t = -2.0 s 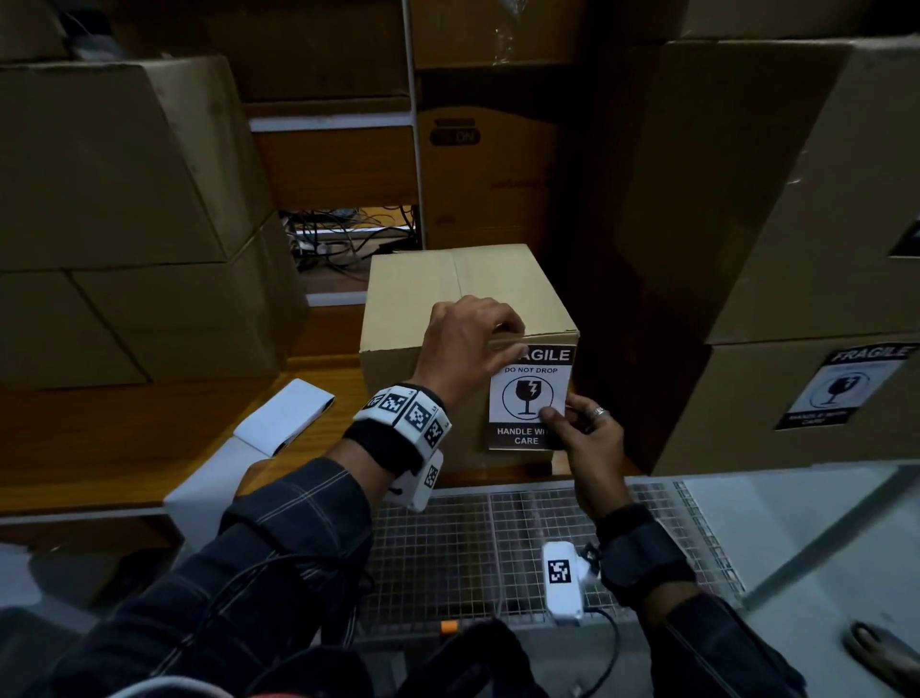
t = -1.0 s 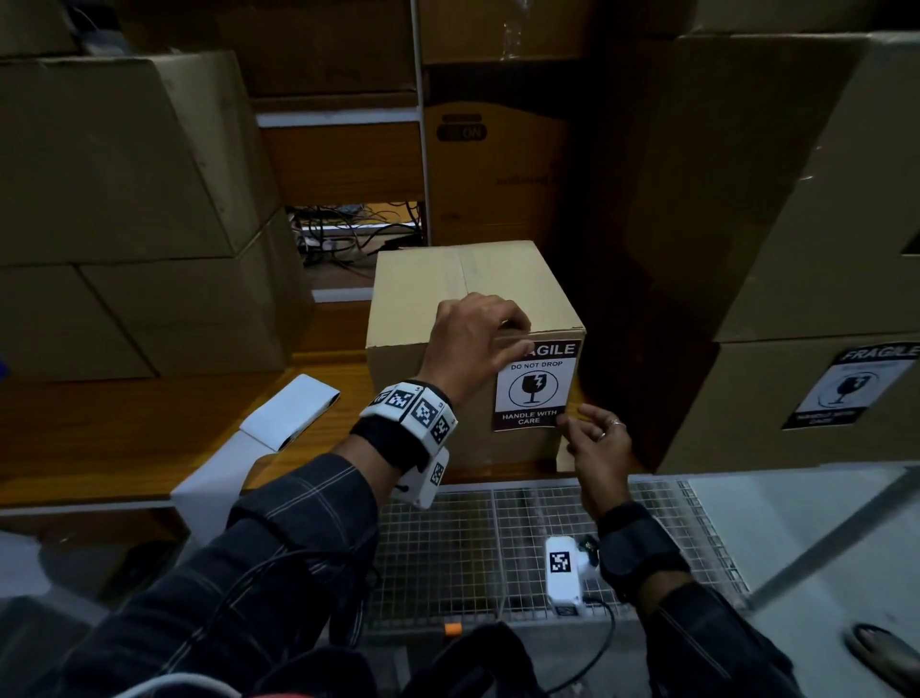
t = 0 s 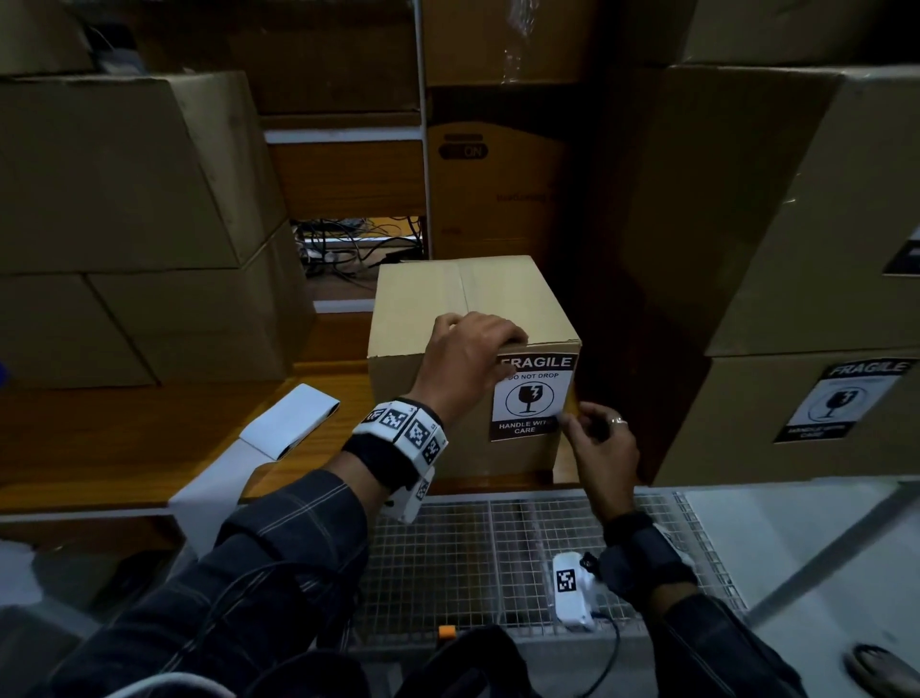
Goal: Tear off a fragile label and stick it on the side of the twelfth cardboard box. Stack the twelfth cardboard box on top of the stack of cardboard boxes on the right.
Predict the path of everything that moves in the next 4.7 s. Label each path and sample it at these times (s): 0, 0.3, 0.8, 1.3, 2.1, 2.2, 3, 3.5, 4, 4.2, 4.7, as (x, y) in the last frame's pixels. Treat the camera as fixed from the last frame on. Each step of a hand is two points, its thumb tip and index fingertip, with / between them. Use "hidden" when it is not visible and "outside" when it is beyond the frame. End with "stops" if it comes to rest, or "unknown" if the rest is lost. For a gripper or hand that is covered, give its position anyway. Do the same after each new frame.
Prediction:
cardboard box (twelfth): (469, 363) (469, 363) (469, 363) (467, 364) (442, 148) (463, 72) outside outside outside outside outside
fragile label (first): (530, 396) (529, 394) (531, 390) (529, 392) (592, 72) outside hidden outside outside outside outside
left hand: (513, 365)/(518, 335) (485, 415)/(510, 337) (496, 426)/(509, 348) (420, 438)/(367, 368) (321, 211)/(227, 60) (320, 123)/outside outside outside outside outside (682, 208)/(637, 98)
right hand: (564, 414)/(580, 405) (553, 354)/(575, 334) (575, 358)/(575, 352) (533, 419)/(551, 392) (596, 241)/(645, 159) (646, 172)/(708, 75) outside outside outside outside (891, 264)/(904, 215)

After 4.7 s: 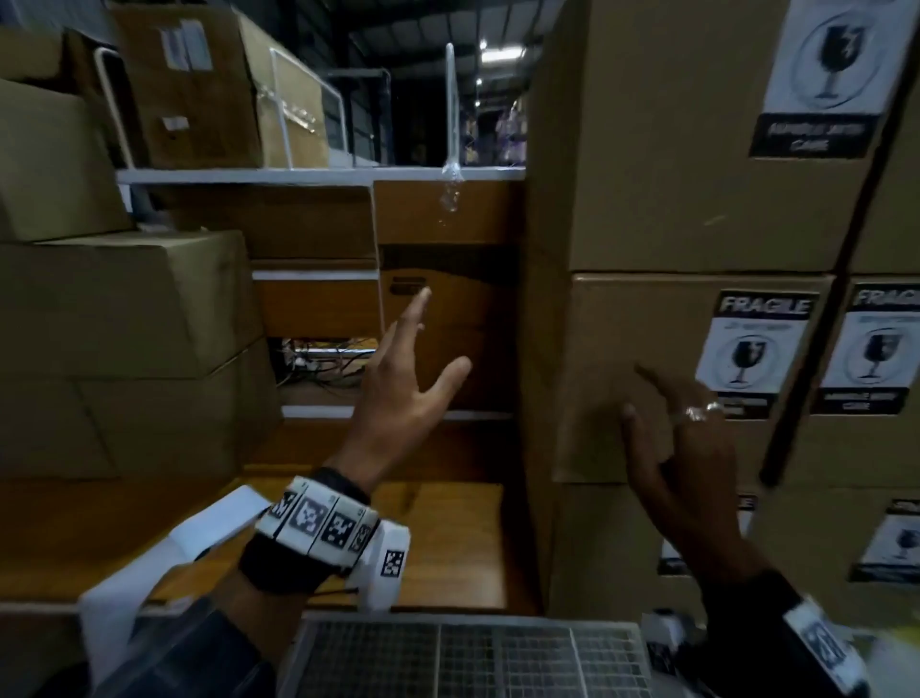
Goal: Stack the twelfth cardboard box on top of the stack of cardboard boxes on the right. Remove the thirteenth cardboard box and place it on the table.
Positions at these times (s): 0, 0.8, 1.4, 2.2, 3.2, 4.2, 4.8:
cardboard box (thirteenth): (151, 305) (151, 305) (151, 305) (204, 322) (329, 320) (407, 477) (405, 472)
left hand: (466, 363)/(425, 288) (19, 524)/outside (68, 404)/(47, 378) (97, 355)/(66, 334) (174, 397)/(151, 364) (280, 540)/(263, 499) (263, 507)/(271, 481)
right hand: (631, 414)/(641, 375) (241, 522)/(241, 506) (178, 370)/(205, 349) (214, 356)/(224, 335) (292, 387)/(313, 359) (411, 547)/(420, 517) (338, 573)/(367, 550)

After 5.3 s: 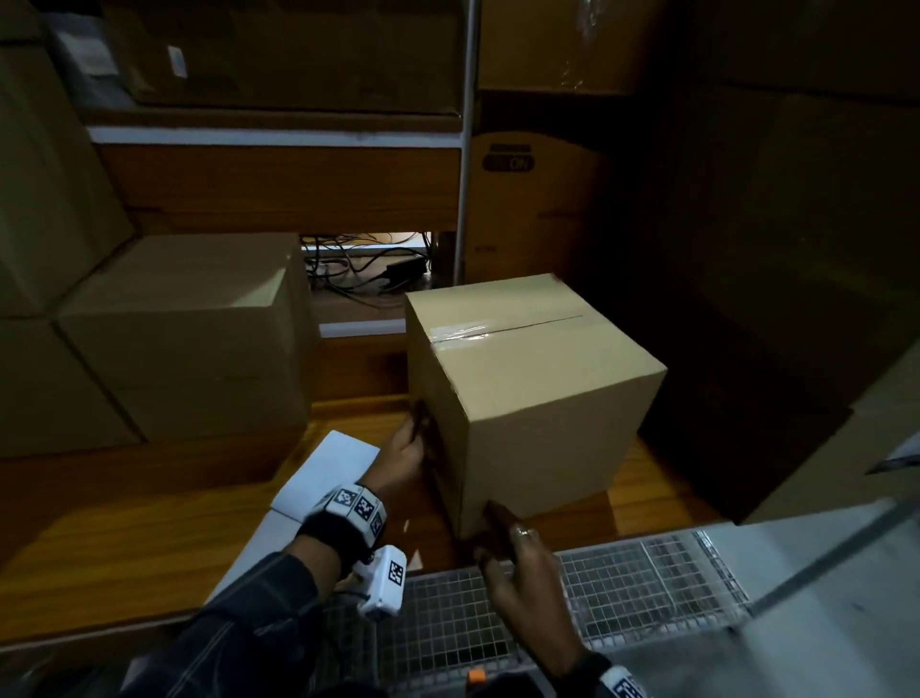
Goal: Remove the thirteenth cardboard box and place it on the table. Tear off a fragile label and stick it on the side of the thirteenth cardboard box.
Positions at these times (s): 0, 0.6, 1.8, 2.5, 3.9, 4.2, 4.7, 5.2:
fragile label (second): hidden hidden (226, 543) (226, 544) (316, 457) (321, 505) (497, 483) (636, 454)
folded white strip of labels: (299, 504) (298, 518) (280, 489) (277, 502) (284, 518) stops
left hand: (432, 416)/(434, 402) (306, 551)/(291, 521) (157, 614)/(171, 590) (167, 621)/(159, 594) (296, 508)/(292, 458) (319, 510)/(322, 492) (476, 477)/(463, 449) (640, 390)/(623, 366)
right hand: (479, 553)/(489, 501) (363, 544)/(356, 528) (368, 427)/(369, 421) (207, 650)/(205, 616) (348, 431)/(344, 432) (345, 488)/(360, 463) (526, 494)/(524, 489) (668, 454)/(652, 452)

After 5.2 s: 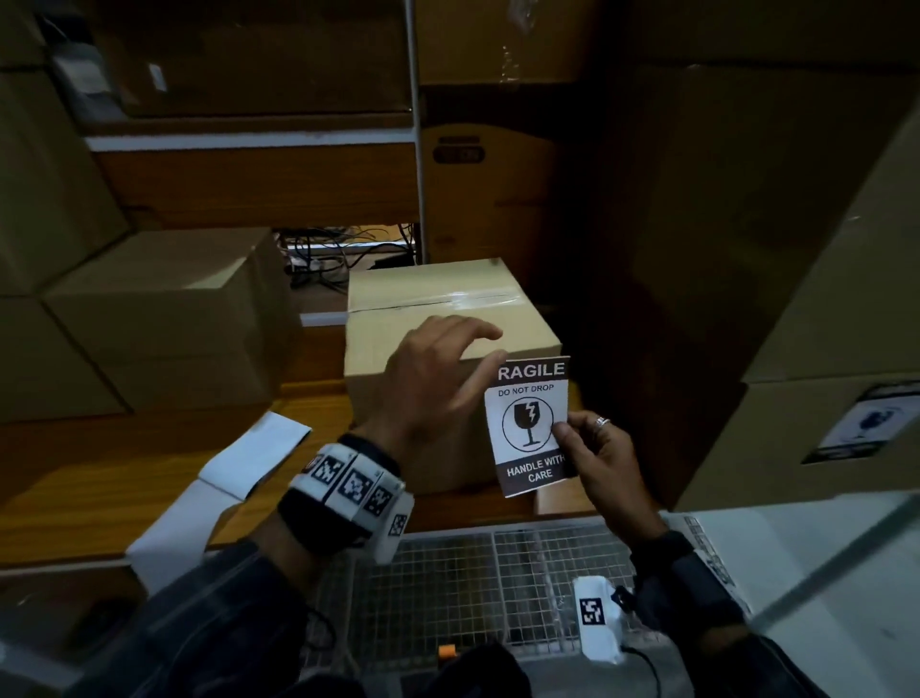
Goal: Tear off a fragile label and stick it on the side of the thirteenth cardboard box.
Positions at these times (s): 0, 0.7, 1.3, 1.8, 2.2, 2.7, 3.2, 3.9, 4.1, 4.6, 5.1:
cardboard box (thirteenth): (453, 367) (453, 367) (453, 367) (453, 367) (453, 367) (453, 367) (453, 367) (453, 367) (453, 367) (470, 354) (516, 319)
fragile label (second): (528, 426) (520, 415) (516, 407) (515, 401) (516, 398) (513, 396) (513, 396) (513, 396) (513, 396) (529, 377) (568, 331)
left hand: (499, 355)/(494, 335) (526, 356)/(522, 342) (526, 356)/(520, 346) (526, 353)/(521, 343) (510, 382)/(521, 340) (443, 426)/(470, 349) (454, 405)/(443, 350) (398, 402)/(351, 335) (397, 416)/(333, 361) (418, 419)/(383, 368) (464, 360)/(440, 304)
right hand: (562, 427)/(550, 426) (548, 415)/(538, 418) (539, 439)/(548, 430) (534, 423)/(555, 418) (537, 424)/(553, 411) (531, 422)/(540, 404) (490, 367)/(552, 297) (567, 349)/(554, 349) (568, 366)/(552, 366) (543, 410)/(551, 382) (562, 348)/(584, 360)

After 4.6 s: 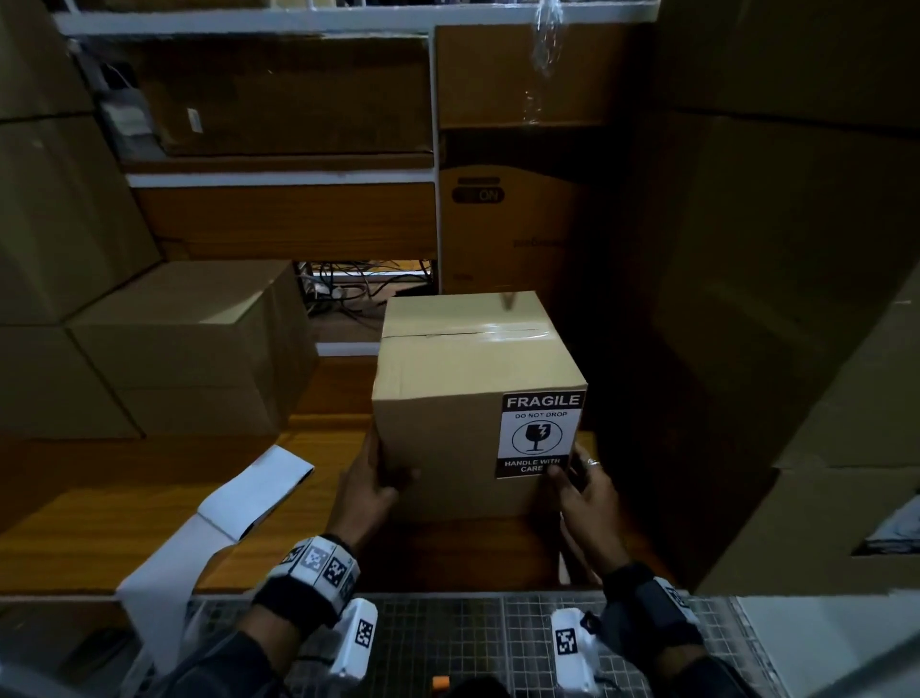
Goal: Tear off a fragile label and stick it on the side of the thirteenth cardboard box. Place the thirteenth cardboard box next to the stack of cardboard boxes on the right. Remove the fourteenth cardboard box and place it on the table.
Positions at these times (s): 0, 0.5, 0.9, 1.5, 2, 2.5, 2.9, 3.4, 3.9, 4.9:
cardboard box (thirteenth): (477, 403) (529, 361) (551, 360) (557, 353) stops
fragile label (second): (538, 433) (584, 381) (602, 370) stops
cardboard box (fourteenth): (194, 348) (194, 348) (194, 348) (194, 348) (194, 348) (194, 348) (178, 341) (205, 316) (254, 363) (368, 439)
left hand: (417, 471)/(386, 414) (473, 407)/(450, 347) (491, 398)/(468, 340) (445, 411)/(409, 355) (250, 496)/(212, 448) (117, 395)/(75, 363) (95, 357)/(70, 336) (96, 332)/(82, 329) (119, 364)/(109, 339) (252, 479)/(237, 428)
right hand: (552, 470)/(562, 438) (577, 398)/(602, 411) (596, 391)/(617, 415) (573, 429)/(578, 444) (421, 490)/(420, 497) (204, 353)/(226, 329) (224, 320)/(226, 317) (248, 377)/(266, 355) (318, 344)/(353, 305) (429, 510)/(455, 467)

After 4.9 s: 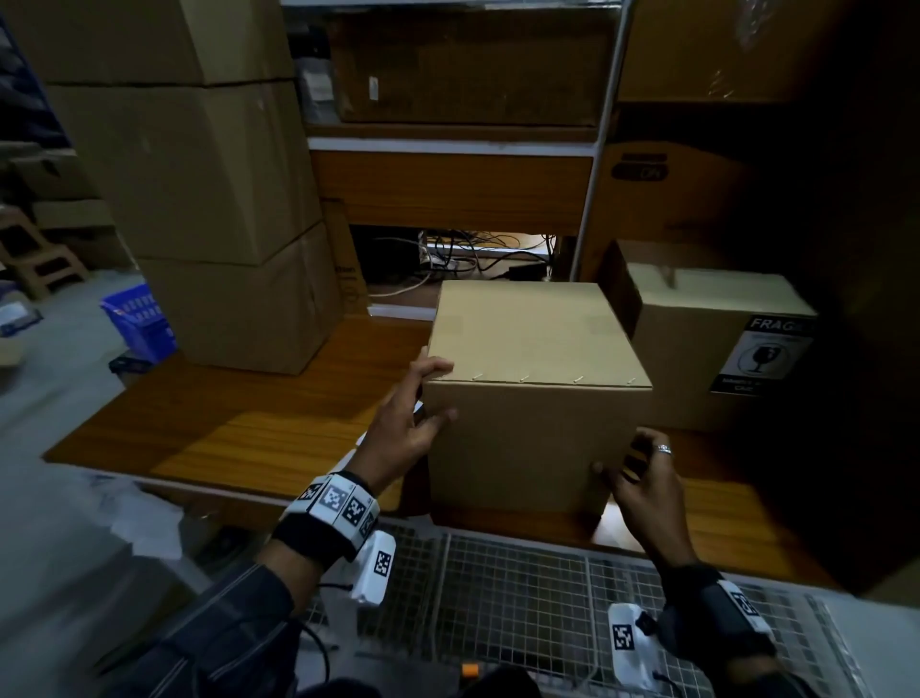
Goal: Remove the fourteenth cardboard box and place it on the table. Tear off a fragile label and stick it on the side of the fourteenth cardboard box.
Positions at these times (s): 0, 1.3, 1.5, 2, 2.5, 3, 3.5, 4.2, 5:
cardboard box (fourteenth): (535, 396) (509, 389) stops
fragile label (third): hidden hidden hidden (268, 452) (262, 448) (268, 446) (256, 441) (345, 372) (305, 393)
folded white strip of labels: (352, 458) (265, 448) (250, 449) (267, 415) (267, 416) (275, 419) (282, 418) (291, 424) (257, 448)
left hand: (455, 414)/(452, 366) (257, 484)/(275, 478) (243, 484)/(256, 479) (221, 484)/(201, 486) (214, 477)/(222, 465) (218, 475)/(223, 456) (218, 476)/(222, 463) (219, 470)/(222, 464) (293, 386)/(291, 386)
right hand: (595, 468)/(621, 433) (303, 479)/(331, 471) (277, 481)/(311, 468) (357, 385)/(355, 403) (277, 447)/(280, 446) (238, 491)/(249, 484) (270, 447)/(269, 458) (382, 359)/(381, 361) (331, 366)/(335, 371)

